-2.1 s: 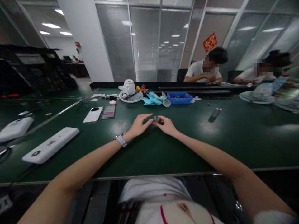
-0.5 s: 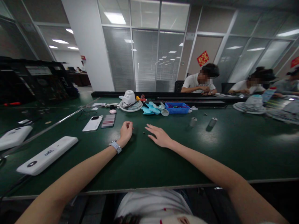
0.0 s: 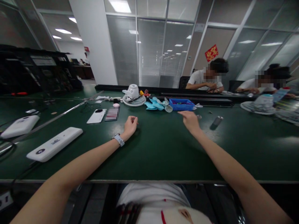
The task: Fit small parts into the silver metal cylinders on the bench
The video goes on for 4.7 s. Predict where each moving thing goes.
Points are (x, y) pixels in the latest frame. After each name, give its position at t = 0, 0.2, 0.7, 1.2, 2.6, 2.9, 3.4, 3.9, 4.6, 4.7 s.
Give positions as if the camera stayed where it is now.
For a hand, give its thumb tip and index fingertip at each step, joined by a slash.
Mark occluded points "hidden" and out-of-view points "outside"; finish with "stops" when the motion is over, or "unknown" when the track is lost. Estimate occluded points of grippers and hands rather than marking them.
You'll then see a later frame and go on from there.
silver metal cylinder: (199, 118) (199, 118) (199, 118) (199, 118) (154, 126) (159, 123) (202, 118) stops
left hand: (137, 118)/(136, 119) (137, 118)/(136, 119) (137, 119)/(136, 119) (136, 119)/(135, 119) (151, 119)/(152, 119) (147, 129)/(147, 128) (125, 111)/(129, 114) (130, 116)/(130, 118) (132, 117)/(133, 118) (132, 117)/(133, 118)
right hand: (184, 117)/(176, 114) (200, 114)/(196, 111) (200, 113)/(197, 111) (196, 115)/(198, 112) (149, 130)/(150, 127) (155, 126)/(156, 122) (197, 119)/(202, 118) (141, 131)/(142, 129) (204, 114)/(204, 115) (204, 114)/(203, 114)

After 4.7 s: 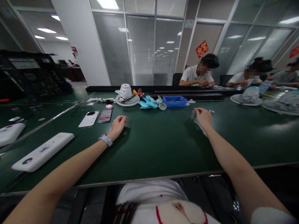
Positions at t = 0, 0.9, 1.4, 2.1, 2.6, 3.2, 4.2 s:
silver metal cylinder: (193, 114) (193, 114) (193, 114) (193, 114) (196, 113) (164, 116) (149, 125)
left hand: (126, 117)/(127, 118) (126, 118)/(126, 119) (125, 118)/(127, 119) (126, 118)/(127, 120) (126, 118)/(127, 121) (137, 118)/(137, 118) (140, 125)/(141, 125)
right hand: (196, 109)/(196, 109) (196, 108)/(197, 110) (196, 109)/(196, 111) (193, 110)/(197, 111) (192, 112)/(197, 111) (161, 117)/(164, 116) (144, 131)/(147, 126)

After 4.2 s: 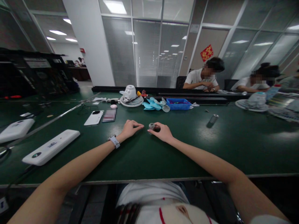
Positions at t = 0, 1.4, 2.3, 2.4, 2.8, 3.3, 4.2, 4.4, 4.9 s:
silver metal cylinder: (152, 126) (198, 118) (198, 118) (198, 118) (202, 117) (201, 116) (154, 127) (152, 127) (184, 115)
left hand: (143, 126)/(144, 126) (134, 121)/(136, 120) (135, 121)/(137, 120) (135, 122)/(137, 120) (135, 122)/(137, 121) (135, 122)/(137, 121) (154, 125)/(153, 120) (151, 121)/(147, 117) (138, 118)/(136, 115)
right hand: (148, 132)/(150, 128) (149, 124)/(148, 125) (201, 113)/(202, 114) (201, 113)/(202, 114) (198, 115)/(202, 115) (196, 118)/(202, 113) (150, 132)/(154, 120) (150, 132)/(154, 121) (180, 116)/(184, 112)

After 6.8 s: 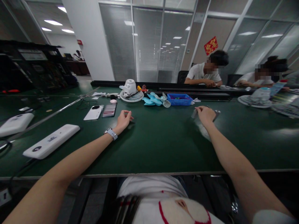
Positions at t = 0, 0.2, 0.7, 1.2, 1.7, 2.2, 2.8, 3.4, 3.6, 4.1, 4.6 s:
silver metal cylinder: (194, 113) (194, 113) (196, 112) (196, 112) (152, 121) (152, 121) (197, 112) stops
left hand: (131, 112)/(129, 113) (131, 112)/(129, 113) (131, 112)/(129, 113) (133, 113)/(132, 113) (151, 119)/(152, 118) (147, 116)/(147, 116) (140, 115)/(140, 116) (133, 112)/(136, 116) stops
right hand: (197, 107)/(198, 109) (196, 108)/(198, 109) (192, 113)/(198, 109) (190, 112)/(195, 111) (148, 125)/(149, 120) (147, 127)/(149, 121) (194, 112)/(199, 111) (148, 129)/(142, 123) (148, 128)/(144, 126) (144, 127)/(139, 126) (202, 107)/(202, 105)

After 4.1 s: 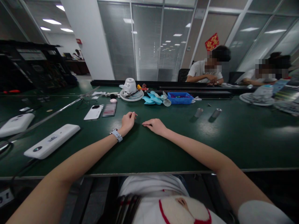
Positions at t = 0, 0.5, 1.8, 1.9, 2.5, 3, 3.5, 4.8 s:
silver metal cylinder: (199, 113) (199, 113) (200, 111) (199, 111) (155, 119) (153, 121) (154, 123) (202, 111)
left hand: (134, 112)/(137, 116) (135, 112)/(137, 117) (136, 113)/(138, 117) (136, 113)/(138, 117) (147, 118)/(148, 114) (152, 119)/(154, 118) (154, 119)/(155, 118) (144, 123)/(145, 120)
right hand: (145, 126)/(140, 126) (203, 105)/(203, 103) (196, 110)/(200, 106) (196, 111)/(204, 107) (151, 123)/(154, 118) (149, 126)/(152, 121) (149, 126)/(152, 121) (198, 110)/(203, 109)

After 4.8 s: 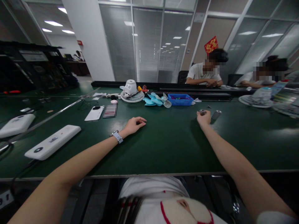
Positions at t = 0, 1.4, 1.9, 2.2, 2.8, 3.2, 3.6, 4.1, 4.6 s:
left hand: (145, 124)/(146, 122) (138, 114)/(138, 117) stops
right hand: (198, 112)/(203, 111) (149, 129)/(145, 128) (144, 134)/(141, 122) (143, 132)/(141, 123) (179, 113)/(175, 110) (205, 110)/(205, 107) (203, 110)/(202, 109) (197, 114)/(205, 110) (197, 114)/(201, 113)

